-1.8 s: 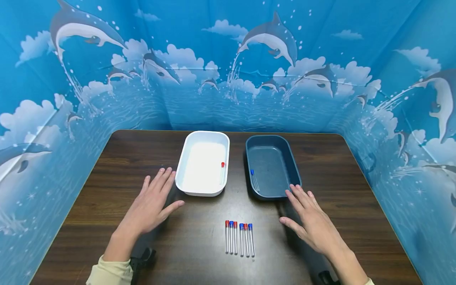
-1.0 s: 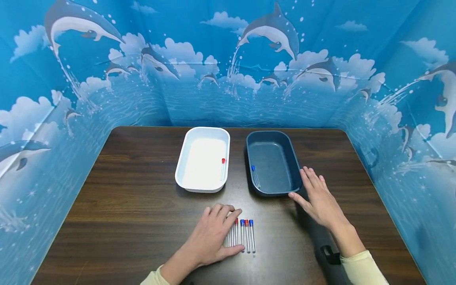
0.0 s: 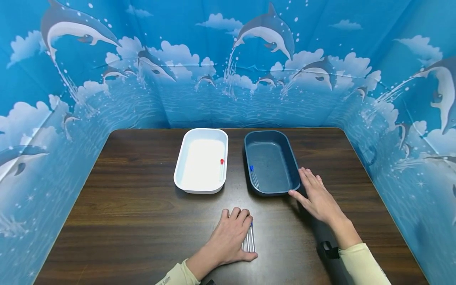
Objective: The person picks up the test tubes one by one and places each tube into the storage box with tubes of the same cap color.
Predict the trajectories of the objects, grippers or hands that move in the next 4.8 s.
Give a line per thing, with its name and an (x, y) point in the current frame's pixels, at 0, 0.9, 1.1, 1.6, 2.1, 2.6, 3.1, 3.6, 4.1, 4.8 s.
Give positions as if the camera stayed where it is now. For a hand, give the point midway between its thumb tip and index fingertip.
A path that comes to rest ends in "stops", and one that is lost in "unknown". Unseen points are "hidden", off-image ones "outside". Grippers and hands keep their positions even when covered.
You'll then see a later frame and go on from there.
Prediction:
blue-capped test tube: (253, 236) (252, 231) (252, 227) (252, 215) (255, 203) (257, 191) (258, 182) (261, 177) stops
left hand: (250, 237) (249, 231) (249, 227) (249, 215) (252, 202) (254, 191) (255, 183) (258, 178) stops

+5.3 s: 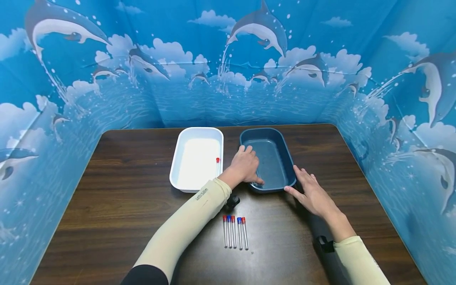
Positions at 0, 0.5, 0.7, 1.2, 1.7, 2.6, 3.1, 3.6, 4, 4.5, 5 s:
left hand: (253, 176) (254, 178) (255, 178) (254, 178) (255, 178) (261, 172) (261, 173) (264, 198) (242, 222) (239, 232) (238, 232)

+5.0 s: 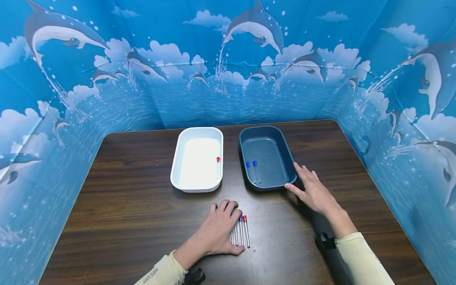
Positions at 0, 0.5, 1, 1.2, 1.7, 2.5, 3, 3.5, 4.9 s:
blue-capped test tube: (242, 231) (240, 229) (239, 224) (240, 223) (244, 217) (249, 192) (254, 180) (257, 173) (263, 172)
left hand: (239, 230) (238, 229) (235, 225) (236, 223) (240, 217) (246, 192) (250, 180) (254, 174) (259, 173)

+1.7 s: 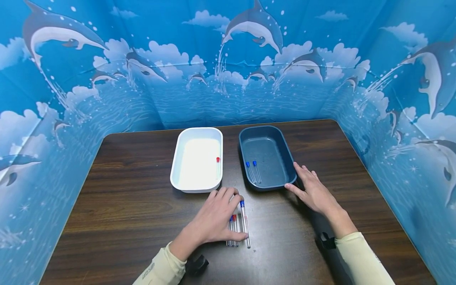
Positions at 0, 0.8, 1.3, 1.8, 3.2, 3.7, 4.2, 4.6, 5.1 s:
blue-capped test tube: (244, 217) (249, 192) (254, 180) (256, 173) (263, 172) stops
left hand: (240, 217) (245, 193) (250, 180) (254, 174) (258, 173) stops

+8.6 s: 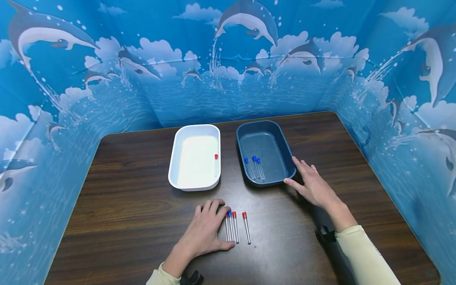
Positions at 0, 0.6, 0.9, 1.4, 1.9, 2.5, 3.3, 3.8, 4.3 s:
blue-capped test tube: (232, 226) (230, 224) (230, 220) (234, 204) (236, 185) (244, 172) (256, 163) stops
left hand: (229, 226) (227, 223) (227, 221) (230, 205) (232, 186) (240, 172) (252, 165) stops

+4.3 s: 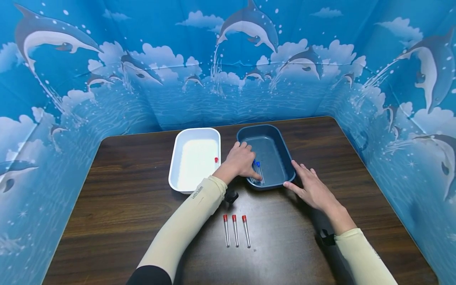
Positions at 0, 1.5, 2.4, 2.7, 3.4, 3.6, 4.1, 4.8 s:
left hand: (252, 169) (255, 170) (256, 171) (257, 170) (250, 167) (246, 165) (226, 168) (177, 182)

